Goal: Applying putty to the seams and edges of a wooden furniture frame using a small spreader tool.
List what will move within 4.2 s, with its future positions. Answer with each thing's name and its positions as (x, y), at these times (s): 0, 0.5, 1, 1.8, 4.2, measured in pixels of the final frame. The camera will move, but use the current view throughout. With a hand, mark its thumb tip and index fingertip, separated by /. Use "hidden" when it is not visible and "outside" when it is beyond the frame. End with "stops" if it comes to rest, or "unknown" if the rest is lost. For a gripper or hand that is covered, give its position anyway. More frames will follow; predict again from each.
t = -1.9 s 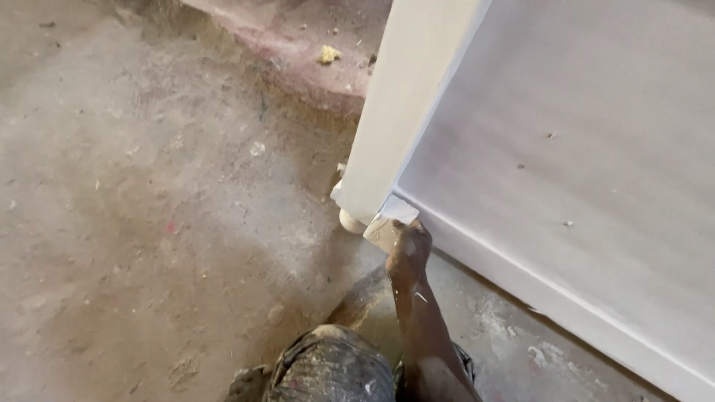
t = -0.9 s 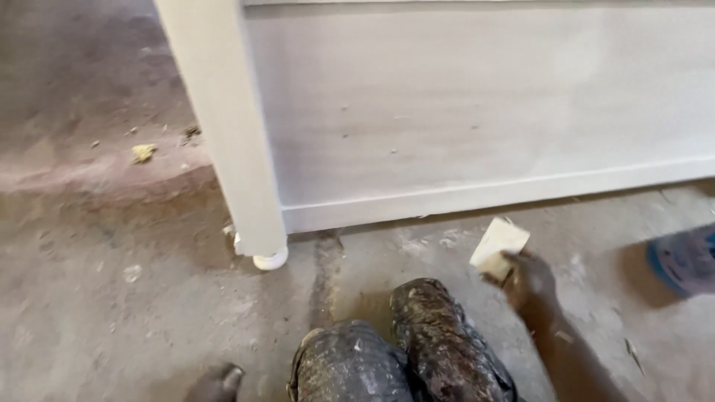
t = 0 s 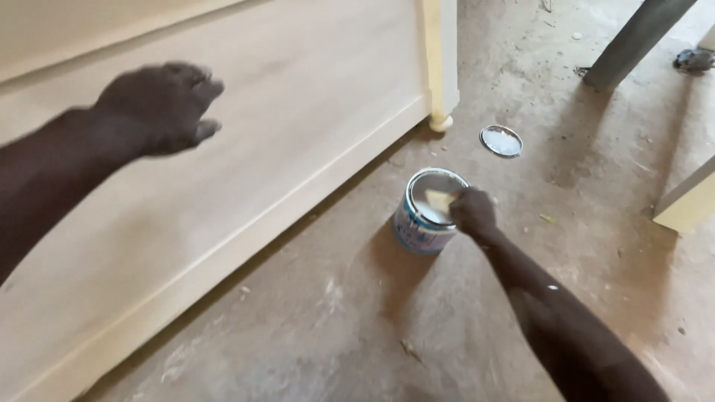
small cream plastic putty spreader: (440, 202) (511, 268) (540, 239) (580, 342) (518, 135)
left hand: (226, 126)/(224, 90) (321, 127)/(317, 70) (346, 160)/(339, 126) (553, 297)/(573, 300) unknown
right hand: (464, 212)/(458, 207) (509, 265)/(517, 262) (551, 252)/(561, 259) (592, 363)/(587, 352) (524, 147)/(517, 146)

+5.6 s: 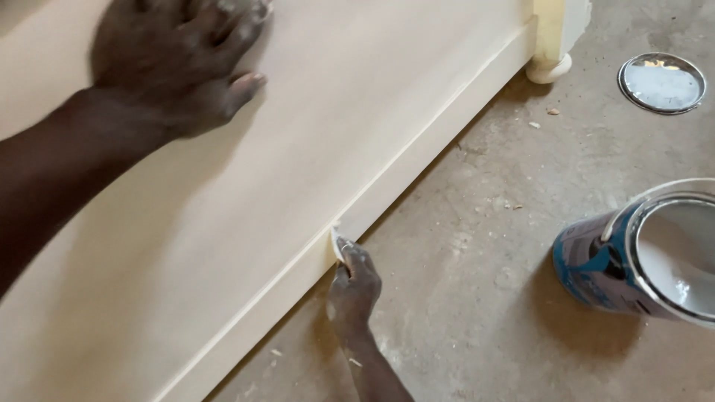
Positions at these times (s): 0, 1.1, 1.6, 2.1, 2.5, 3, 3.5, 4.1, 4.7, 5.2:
small cream plastic putty spreader: (337, 245) (369, 258) (379, 208) (296, 287) (226, 365) outside outside outside outside outside
right hand: (342, 262)/(342, 242) (376, 257)/(376, 266) (386, 220)/(378, 205) (300, 299)/(296, 280) (233, 382)/(226, 365) outside outside outside outside outside

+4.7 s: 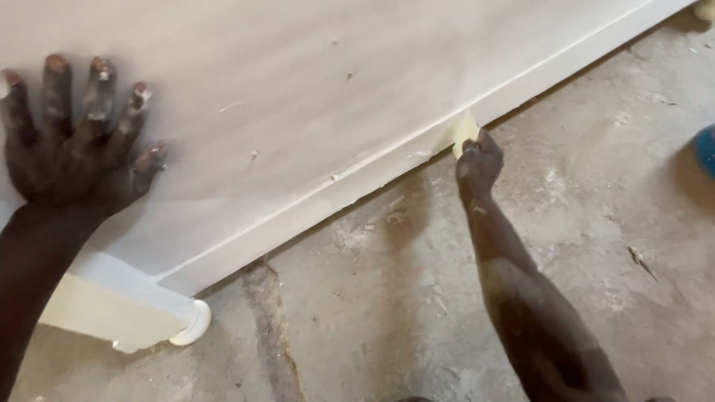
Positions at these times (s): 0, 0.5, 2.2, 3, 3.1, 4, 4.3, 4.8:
small cream plastic putty spreader: (465, 133) (357, 193) (212, 295) (191, 291) (204, 295) (349, 191) (329, 180) (339, 143)
left hand: (167, 149)/(144, 85) (167, 144)/(146, 85) (182, 137)/(151, 95) (181, 136)/(146, 97) (184, 138)/(144, 96) (172, 144)/(149, 93) stops
right hand: (471, 145)/(465, 150) (362, 203)/(361, 186) (229, 305)/(199, 297) (199, 302)/(175, 291) (213, 302)/(183, 296) (366, 199)/(351, 189) (347, 175)/(331, 179) (348, 155)/(339, 144)

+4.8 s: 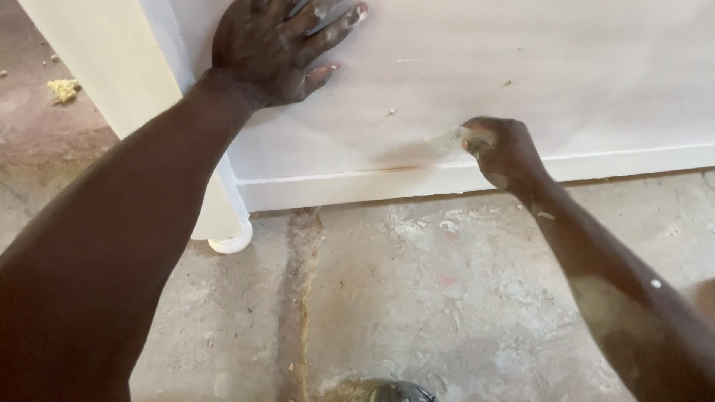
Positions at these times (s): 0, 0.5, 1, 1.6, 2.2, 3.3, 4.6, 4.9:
small cream plastic putty spreader: (458, 137) (396, 172) (368, 173) (358, 162) (326, 148) (266, 172) (263, 167) (326, 164)
left hand: (335, 69)/(360, 14) (334, 68)/(346, 23) (339, 69)/(353, 21) (340, 67)/(361, 10) (344, 68)/(364, 10) (341, 65)/(364, 5) (344, 69)/(362, 9) (340, 73)/(357, 13)
right hand: (463, 152)/(456, 138) (418, 171)/(396, 167) (389, 170)/(372, 164) (371, 165)/(351, 155) (340, 162)/(332, 149) (291, 182)/(271, 177) (281, 170)/(259, 167) (262, 195)/(262, 200)

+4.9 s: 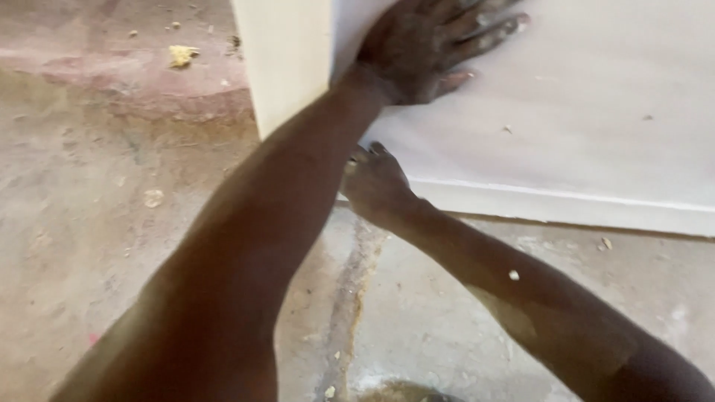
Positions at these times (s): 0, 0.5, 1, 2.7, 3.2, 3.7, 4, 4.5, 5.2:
small cream plastic putty spreader: (425, 167) (503, 176) (626, 220) (323, 215) (336, 225) (346, 204) (462, 267) (664, 325) (608, 237)
right hand: (354, 185)/(353, 190) (533, 201)/(503, 195) (630, 215)/(637, 214) (327, 232)/(322, 215) (338, 220)/(344, 220) (356, 205)/(347, 194) (467, 265)/(464, 259) (664, 326)/(664, 318) (610, 245)/(615, 238)

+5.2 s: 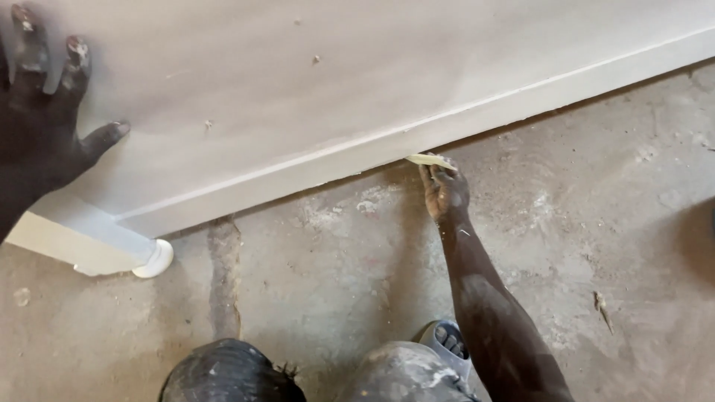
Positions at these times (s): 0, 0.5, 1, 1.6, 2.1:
small cream plastic putty spreader: (431, 162) (358, 182) (355, 191) (318, 234) (357, 207)
left hand: (131, 126)/(80, 41) (128, 144)/(91, 52) (133, 147)/(97, 56) (135, 150)/(93, 46) (245, 61)/outside
right hand: (432, 170)/(440, 160) (361, 189)/(367, 179) (358, 193)/(362, 187) (325, 237)/(330, 222) (361, 206)/(358, 200)

